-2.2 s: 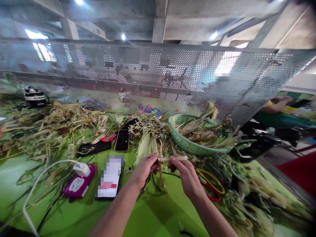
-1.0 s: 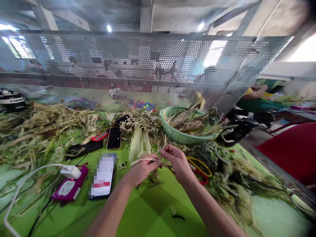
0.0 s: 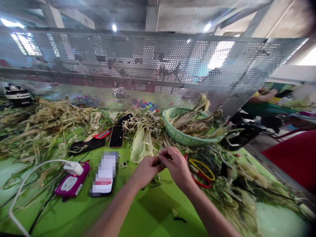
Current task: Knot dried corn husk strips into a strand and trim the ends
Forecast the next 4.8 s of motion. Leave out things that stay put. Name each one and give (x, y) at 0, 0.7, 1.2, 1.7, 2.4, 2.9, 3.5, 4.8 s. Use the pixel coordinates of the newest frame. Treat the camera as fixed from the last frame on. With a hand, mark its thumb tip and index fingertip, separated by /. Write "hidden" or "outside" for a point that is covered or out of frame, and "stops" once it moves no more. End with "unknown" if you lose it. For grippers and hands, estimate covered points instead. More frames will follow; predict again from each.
knotted corn husk strand: (159, 160) (156, 154) (159, 154) (155, 149) (156, 152) (158, 152) (162, 154) (152, 153)
left hand: (167, 166)/(169, 168) (154, 150)/(156, 153) (158, 152)/(159, 158) (156, 152)/(156, 147) (156, 151)/(156, 155) (156, 152)/(157, 155) (162, 156)/(161, 161) (154, 150)/(155, 151)
right hand: (161, 156)/(162, 158) (163, 152)/(162, 154) (164, 150)/(165, 153) (159, 152)/(159, 150) (159, 153)/(157, 154) (161, 151)/(159, 152) (164, 149)/(166, 156) (159, 154)/(158, 154)

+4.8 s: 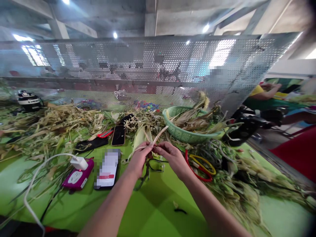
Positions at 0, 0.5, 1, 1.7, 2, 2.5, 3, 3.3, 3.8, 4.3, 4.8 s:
knotted corn husk strand: (152, 147) (154, 148) (152, 153) (155, 146) (153, 146) (153, 147) (159, 148) (157, 146) (155, 148) (158, 149) (159, 148)
right hand: (158, 148)/(157, 149) (157, 149)/(159, 155) (152, 162)/(146, 161) (161, 147)/(161, 146) (162, 148)/(159, 141) (158, 153)/(155, 152) (161, 146)/(163, 147) (162, 145)/(161, 149) (159, 149)/(156, 146) (159, 149)/(159, 147) (162, 145)/(163, 146)

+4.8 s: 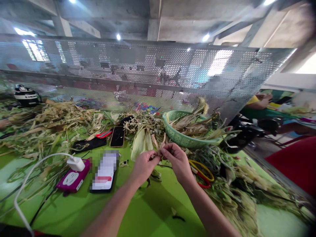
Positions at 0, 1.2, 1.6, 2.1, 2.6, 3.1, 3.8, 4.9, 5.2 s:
knotted corn husk strand: (159, 151) (154, 157) (153, 158) (152, 150) (144, 156) (148, 150) (146, 148) (159, 152) (162, 154)
left hand: (161, 156)/(164, 159) (154, 162)/(155, 164) (155, 164)/(156, 166) (158, 154)/(158, 158) (146, 141)/(146, 145) (149, 144)/(149, 147) (148, 143)/(148, 148) (162, 154)/(165, 154) (165, 158)/(169, 158)
right hand: (162, 149)/(163, 150) (158, 158)/(154, 159) (157, 160)/(150, 160) (160, 155)/(151, 148) (147, 165)/(145, 165) (149, 161)/(147, 157) (158, 154)/(155, 152) (161, 151)/(158, 152) (163, 149)/(165, 154)

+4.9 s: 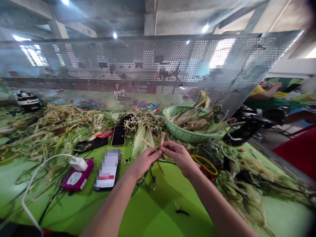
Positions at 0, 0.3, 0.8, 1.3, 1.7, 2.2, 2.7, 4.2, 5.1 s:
knotted corn husk strand: (159, 149) (163, 151) (151, 146) (150, 147) (153, 149) (157, 151) (163, 153) (159, 148) (162, 150)
left hand: (163, 151)/(166, 151) (166, 154)/(170, 154) (149, 140)/(152, 146) (151, 141)/(150, 148) (152, 142)/(154, 148) (158, 147)/(159, 152) (165, 155)/(169, 156) (157, 150)/(159, 146) (164, 156)/(160, 155)
right hand: (161, 147)/(159, 149) (164, 145)/(166, 150) (165, 143)/(160, 148) (154, 154)/(159, 163) (159, 145)/(160, 153) (163, 145)/(165, 151) (163, 146)/(165, 151) (166, 146)/(165, 144) (163, 148)/(163, 152)

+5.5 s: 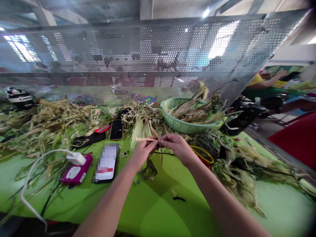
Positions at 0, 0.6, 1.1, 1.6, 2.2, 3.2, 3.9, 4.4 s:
knotted corn husk strand: (157, 141) (157, 143) (150, 136) (154, 141) (156, 141) (154, 145) (153, 142) (150, 144)
left hand: (159, 142)/(160, 140) (157, 141)/(158, 144) (151, 136)/(151, 135) (154, 139)/(156, 140) (156, 140)/(157, 145) (154, 143)/(154, 150) (154, 142)/(154, 144) (152, 137)/(150, 143)
right hand: (159, 141)/(159, 144) (160, 141)/(163, 139) (165, 132)/(166, 134) (159, 137)/(158, 140) (160, 136)/(160, 137) (159, 140)/(157, 132) (157, 143)/(157, 141) (157, 145)/(152, 142)

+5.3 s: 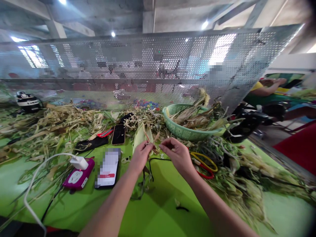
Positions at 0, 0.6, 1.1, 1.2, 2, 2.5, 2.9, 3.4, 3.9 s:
knotted corn husk strand: (155, 147) (155, 149) (160, 150) (160, 150) (156, 152) stops
left hand: (154, 144)/(155, 149) (157, 150)/(159, 155) (164, 153)/(166, 156) (164, 153)/(166, 157) (159, 153)/(157, 158) (158, 155)/(156, 158) (156, 156)/(157, 157) (158, 154)/(158, 156) (162, 155)/(163, 157)
right hand: (161, 145)/(161, 147) (159, 148)/(156, 148) (160, 145)/(162, 142) (163, 142)/(162, 142) (159, 151)/(160, 152) (162, 152)/(160, 154) (160, 153)/(159, 156) (160, 151)/(156, 152) (160, 151)/(158, 153)

